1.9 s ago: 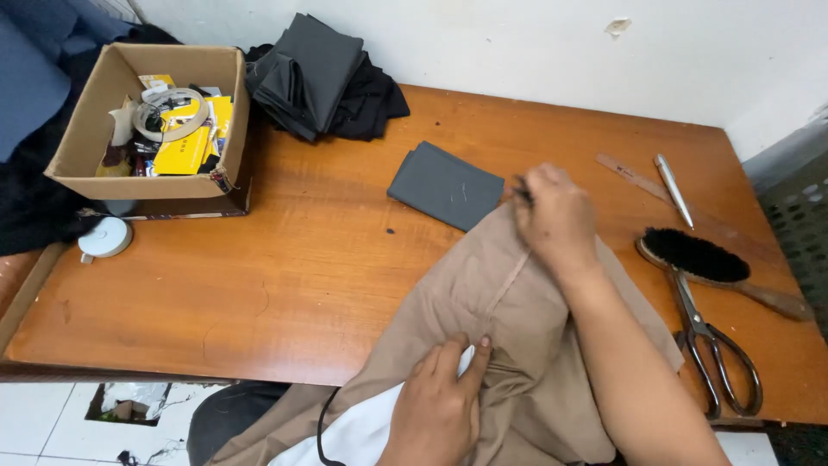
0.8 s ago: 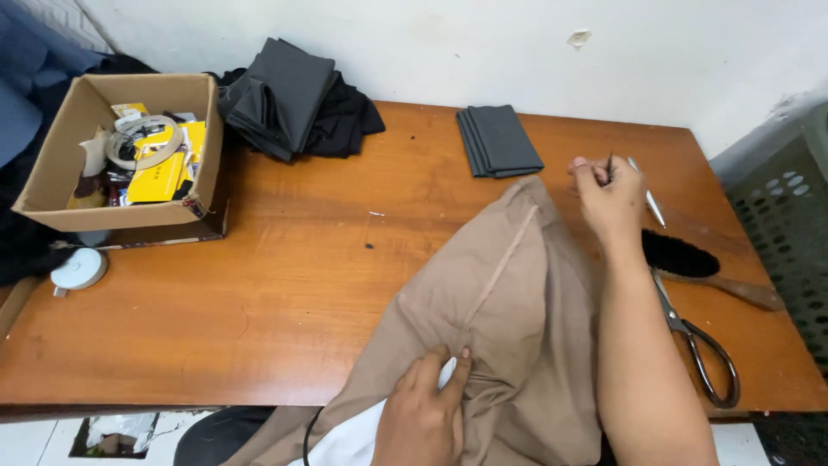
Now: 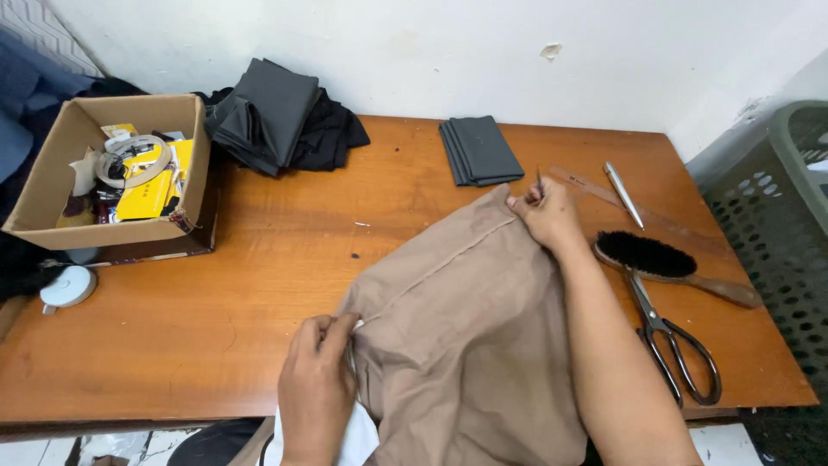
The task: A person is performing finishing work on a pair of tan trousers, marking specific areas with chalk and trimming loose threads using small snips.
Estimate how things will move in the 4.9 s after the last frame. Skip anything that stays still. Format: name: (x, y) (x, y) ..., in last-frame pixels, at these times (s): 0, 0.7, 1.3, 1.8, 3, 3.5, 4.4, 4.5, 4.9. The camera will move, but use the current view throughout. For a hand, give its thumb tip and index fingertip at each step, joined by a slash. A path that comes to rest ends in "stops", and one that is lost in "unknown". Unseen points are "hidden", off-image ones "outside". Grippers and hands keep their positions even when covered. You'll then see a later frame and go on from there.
tan trousers with white lining: (466, 337) (463, 332) (474, 337) (483, 336) (468, 338) (463, 343) (455, 351) stops
small black thread snips: (540, 186) (528, 184) (522, 191) (528, 220) (584, 174) (546, 187) (522, 201) stops
left hand: (334, 344)/(349, 317) (395, 394)/(423, 354) (470, 346)/(457, 289) (459, 359)/(443, 283) (409, 349)/(418, 289) (425, 347)/(429, 331) (432, 384)/(432, 362) (432, 385)/(430, 366) (429, 385)/(406, 382)
right hand: (513, 197)/(540, 201) (518, 182)/(532, 200) (511, 187)/(528, 205) (501, 258)/(540, 229) (568, 178)/(577, 185) (516, 196)/(542, 199) (497, 219)/(529, 215) stops

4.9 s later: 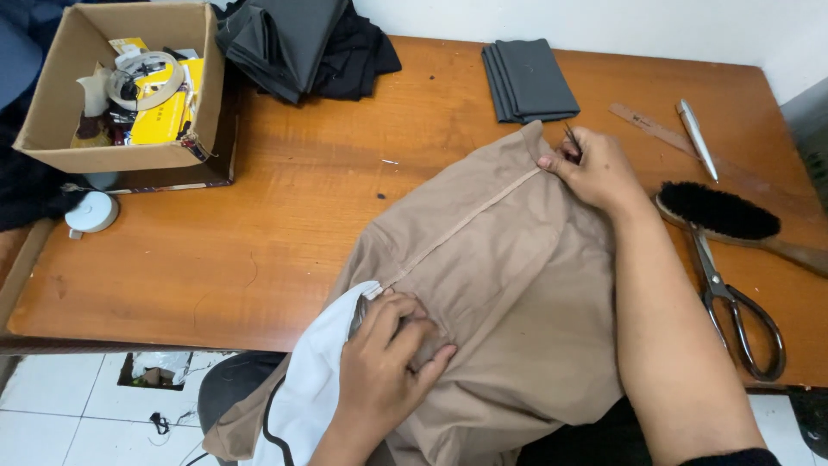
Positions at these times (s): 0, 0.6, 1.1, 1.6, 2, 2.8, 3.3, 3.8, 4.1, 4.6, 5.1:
tan trousers with white lining: (484, 304) (478, 308) (475, 309) (462, 295) (459, 300) (463, 304) (447, 308) (436, 311) (434, 303) (440, 324) (432, 307)
small black thread snips: (573, 144) (571, 147) (569, 148) (580, 77) (574, 108) (562, 160) (535, 210) (501, 273) (476, 318) (455, 315) (447, 389)
left hand: (454, 340)/(430, 335) (428, 336)/(432, 340) (345, 372)/(377, 375) (312, 319)/(328, 325) (335, 257)/(329, 280) (392, 407)/(387, 287) (397, 401)/(381, 282) (394, 405)/(380, 284) (397, 400)/(380, 285) (396, 375)/(383, 285) (380, 339)/(382, 283)
right hand: (541, 162)/(581, 159) (541, 161)/(580, 160) (540, 161)/(578, 161) (566, 76)/(591, 91) (529, 121)/(575, 143) (533, 162)/(581, 168) (452, 312)/(466, 296) (441, 309)/(506, 318) (432, 329)/(465, 327) (456, 311)/(430, 313) (392, 368)/(409, 377)

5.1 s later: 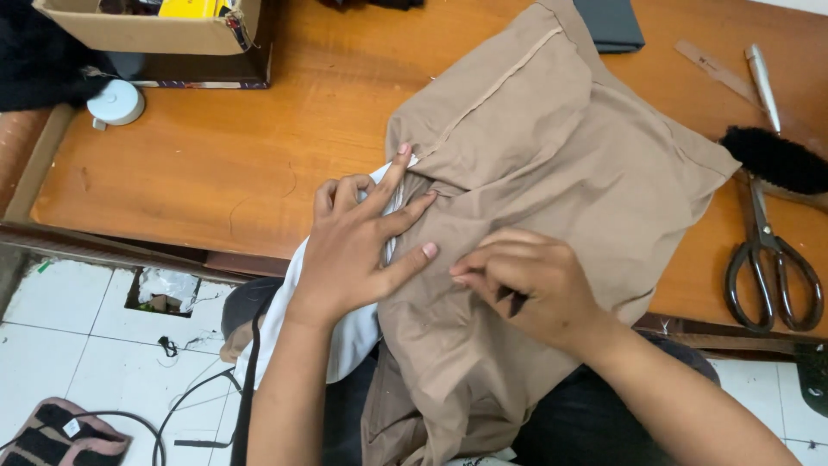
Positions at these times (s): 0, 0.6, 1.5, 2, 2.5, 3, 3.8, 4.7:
tan trousers with white lining: (498, 220) (492, 224) (492, 234) (491, 238) (498, 235) (499, 238) (504, 236) (507, 238)
small black thread snips: (514, 300) (523, 298) (483, 345) (419, 357) (541, 353) (450, 365) (633, 383) (467, 330)
right hand: (455, 276)/(472, 287) (478, 269)/(516, 298) (451, 310)/(468, 330) (411, 307)/(425, 331) (498, 312)/(534, 347) (448, 313)/(456, 333) (597, 323)/(635, 380) (478, 335)/(456, 314)

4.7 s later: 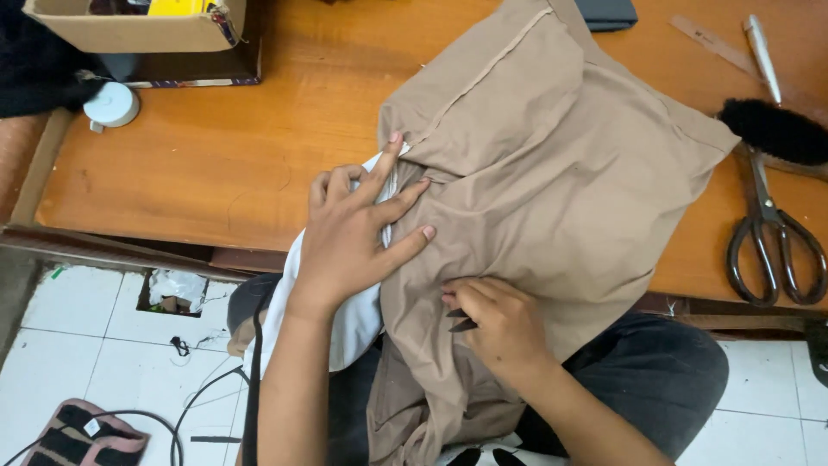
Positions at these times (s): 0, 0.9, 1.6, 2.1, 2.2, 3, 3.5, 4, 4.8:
tan trousers with white lining: (498, 227) (496, 232) (534, 200) (496, 135) (492, 146) (474, 113) (473, 133) (468, 109) (471, 110)
small black thread snips: (463, 320) (709, 324) (758, 118) outside outside (616, 64) (645, 217) (541, 156) (546, 176)
left hand: (433, 232)/(429, 187) (427, 230)/(427, 188) (395, 54)/(372, 82) outside outside (355, 211)/(341, 173) (282, 222)/(285, 220) (352, 122)/(345, 91) (408, 144)/(386, 79)
right hand: (474, 325)/(452, 304) (659, 285)/(686, 325) (736, 128)/(751, 126) outside (678, 24)/(680, 13) (591, 60)/(614, 79) (663, 237)/(638, 208) (511, 143)/(501, 153) (498, 188)/(539, 177)

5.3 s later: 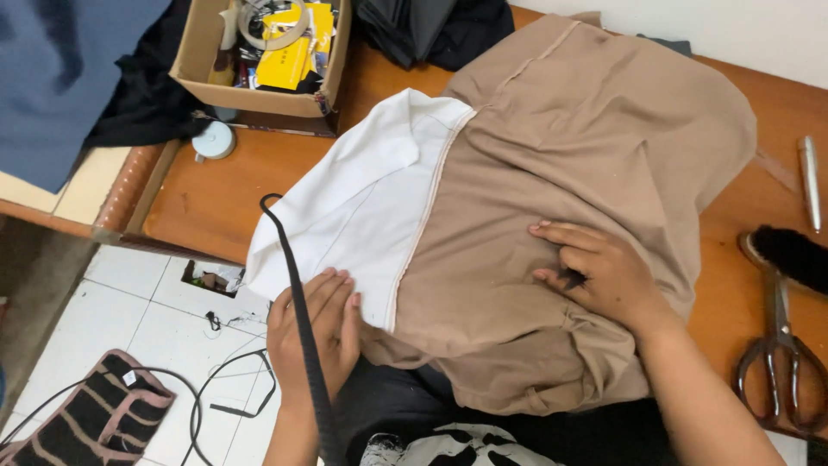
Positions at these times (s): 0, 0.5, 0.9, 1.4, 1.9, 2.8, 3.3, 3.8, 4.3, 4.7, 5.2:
tan trousers with white lining: (517, 214) (516, 215) (514, 220) (525, 226) (532, 223) (532, 221) (537, 222) (537, 219) (532, 222) stops
small black thread snips: (572, 277) (572, 280) (648, 288) (635, 302) (637, 299) (638, 299) (643, 313) (650, 326) (652, 316) (648, 316) (641, 313)
left hand: (351, 291)/(356, 285) (359, 286)/(354, 285) (410, 308)/(405, 292) (431, 190)/(416, 191) (416, 195)/(414, 230) (424, 246)/(410, 268) (369, 236)/(382, 236) (527, 352)/(498, 327) (485, 357)/(487, 366) (461, 328)/(431, 380) (544, 388)/(540, 406)
right hand: (534, 275)/(575, 276) (536, 274)/(575, 279) (597, 262)/(636, 302) (581, 292)/(624, 321) (584, 287)/(629, 316) (585, 287)/(626, 314) (582, 300)/(630, 330) (646, 336)/(635, 341) (625, 303)/(610, 321) (614, 302)/(624, 334) (603, 300)/(622, 329)

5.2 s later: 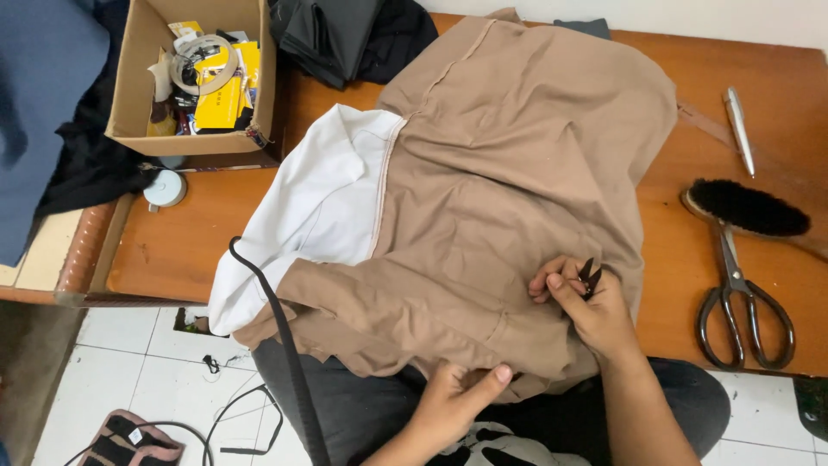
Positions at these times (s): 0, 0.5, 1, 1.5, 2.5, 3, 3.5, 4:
small black thread snips: (587, 281) (626, 259) (601, 266) (604, 267) (629, 273) (603, 427) (578, 437) (666, 383)
left hand: (508, 369)/(508, 387) (370, 228)/(422, 252) (450, 295)/(435, 266) (446, 307)/(431, 284) (475, 379)/(448, 387) (469, 344)/(487, 318) (466, 347)/(477, 330) (478, 371)/(468, 311)
right hand: (551, 275)/(574, 300) (620, 252)/(612, 273) (544, 241)/(592, 287) (552, 246)/(596, 284) (576, 240)/(613, 283) (526, 371)/(563, 388) (541, 363)/(571, 397) (600, 389)/(653, 394)

